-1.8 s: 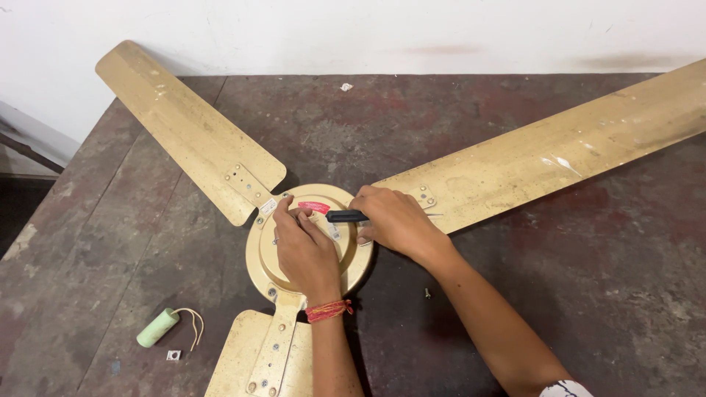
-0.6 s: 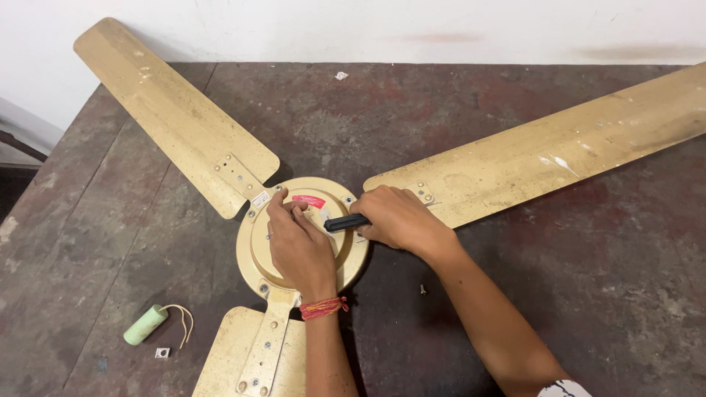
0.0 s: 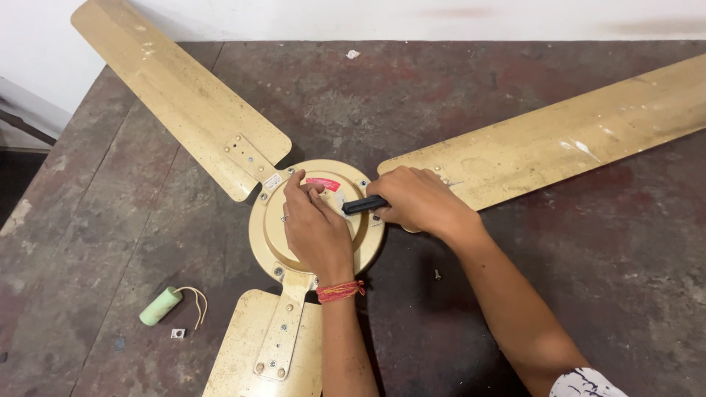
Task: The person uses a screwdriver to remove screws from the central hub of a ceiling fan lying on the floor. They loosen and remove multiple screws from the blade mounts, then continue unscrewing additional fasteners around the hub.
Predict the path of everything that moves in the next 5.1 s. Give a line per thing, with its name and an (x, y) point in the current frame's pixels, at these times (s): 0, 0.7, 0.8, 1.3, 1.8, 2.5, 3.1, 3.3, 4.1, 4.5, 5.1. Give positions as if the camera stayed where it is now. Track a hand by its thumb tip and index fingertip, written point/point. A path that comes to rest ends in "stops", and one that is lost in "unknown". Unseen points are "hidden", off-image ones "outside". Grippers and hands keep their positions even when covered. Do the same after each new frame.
black-handled screwdriver: (365, 204) (397, 152) (394, 157) (391, 165) (393, 168) (377, 186) (380, 183) (374, 195) (370, 186) (382, 177) (375, 181)
right hand: (385, 214)/(383, 205) (397, 149)/(407, 104) (393, 157)/(393, 111) (387, 165)/(383, 132) (386, 168)/(392, 138) (371, 189)/(359, 155) (373, 183)/(368, 145) (372, 201)/(352, 184) (369, 195)/(362, 171) (381, 169)/(375, 141) (366, 170)/(357, 141)

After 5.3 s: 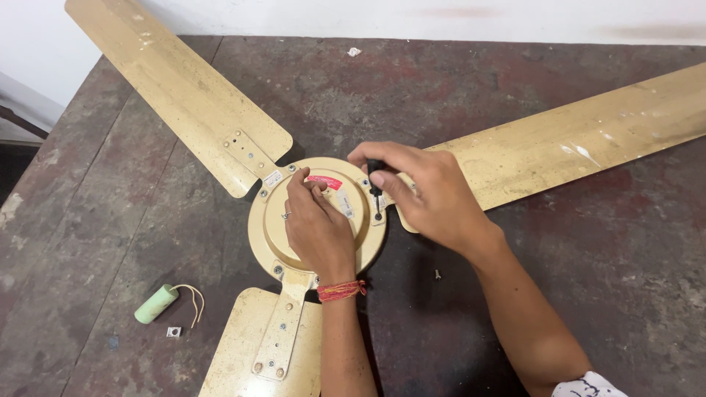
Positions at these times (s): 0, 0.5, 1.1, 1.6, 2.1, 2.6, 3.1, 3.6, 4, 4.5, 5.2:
right hand: (368, 175)/(355, 152) (373, 175)/(366, 153) (383, 174)/(378, 146) (366, 179)/(372, 150) (366, 172)/(369, 152) (371, 176)/(372, 150) (381, 169)/(368, 139) (368, 179)/(365, 150) (372, 177)/(373, 147) (393, 167)/(373, 149) (387, 166)/(372, 145)

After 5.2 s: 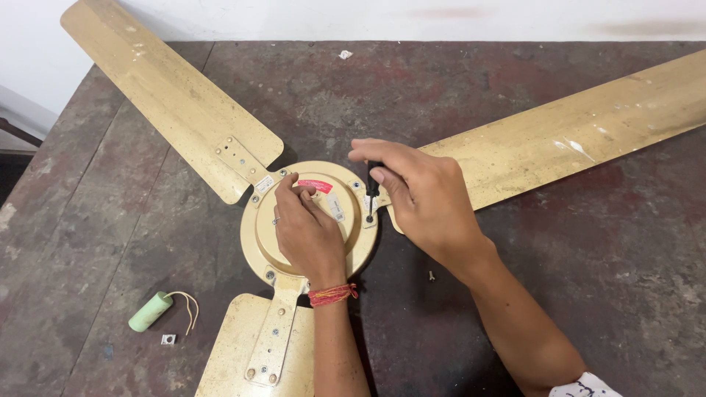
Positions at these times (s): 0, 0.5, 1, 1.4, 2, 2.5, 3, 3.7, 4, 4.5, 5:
right hand: (374, 169)/(359, 149) (380, 164)/(372, 127) (368, 173)/(366, 152) (365, 171)/(366, 147) (349, 194)/(371, 174) (356, 190)/(377, 165) (365, 173)/(363, 145) (377, 165)/(359, 138) (348, 190)/(377, 165) (374, 172)/(356, 141) (362, 190)/(354, 162)

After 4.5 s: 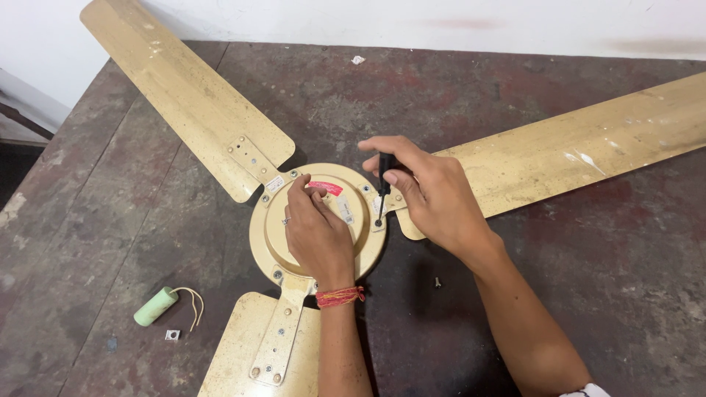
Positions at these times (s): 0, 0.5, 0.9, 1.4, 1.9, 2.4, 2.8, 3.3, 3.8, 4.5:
black-handled screwdriver: (384, 181) (382, 188) (383, 186) (385, 185) (383, 188) (389, 185) (389, 193) (380, 203) (388, 187) (410, 182)
left hand: (317, 192)/(306, 178) (317, 193)/(306, 177) (317, 194)/(308, 178) (317, 193)/(307, 179) (316, 193)/(306, 177) (380, 198)/(388, 178) (380, 210)/(381, 192) (386, 211)/(371, 213) (387, 209)/(368, 205) (302, 173)/(320, 214)
right hand: (387, 176)/(370, 144) (375, 193)/(368, 165) (378, 180)/(368, 159) (379, 179)/(377, 163) (355, 191)/(398, 179) (371, 188)/(396, 176) (381, 201)/(379, 189) (393, 203)/(359, 179) (384, 192)/(378, 162) (438, 134)/(425, 179)

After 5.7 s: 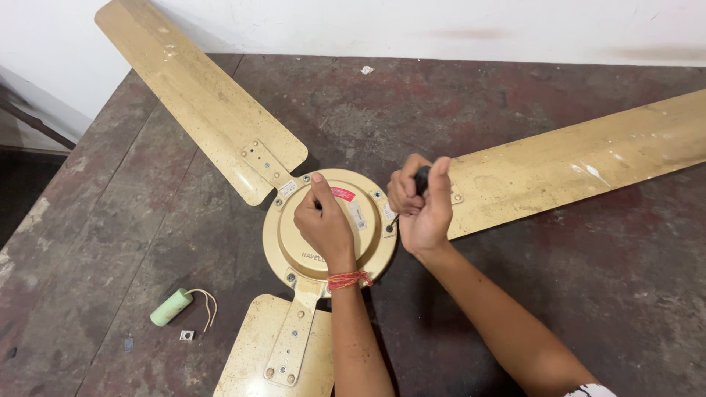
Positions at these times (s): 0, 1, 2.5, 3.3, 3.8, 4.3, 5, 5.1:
black-handled screwdriver: (413, 192) (423, 191) (421, 193) (388, 192) (384, 201) (417, 179) (388, 198) (381, 209)
right hand: (450, 163)/(417, 195) (474, 153)/(433, 187) (458, 144)/(431, 183) (387, 148)/(393, 184) (372, 178)/(398, 198) (432, 128)/(419, 145) (380, 201)/(385, 180) (378, 211)/(368, 190)

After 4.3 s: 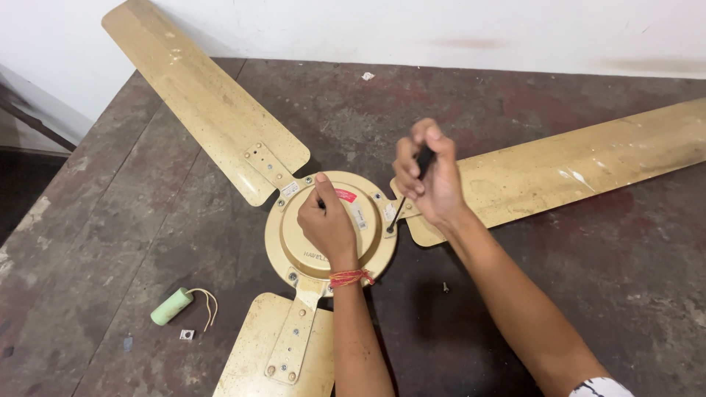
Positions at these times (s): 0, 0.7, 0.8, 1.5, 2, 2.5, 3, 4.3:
black-handled screwdriver: (416, 179) (388, 196) (381, 205) (411, 197) (402, 204) (397, 222) (412, 190) (404, 189)
right hand: (432, 129)/(419, 146) (380, 199)/(386, 178) (379, 208)/(369, 187) (387, 199)/(433, 194) (390, 204)/(407, 188) (410, 224)/(378, 218) (416, 192)/(403, 157) (400, 180)/(395, 156)

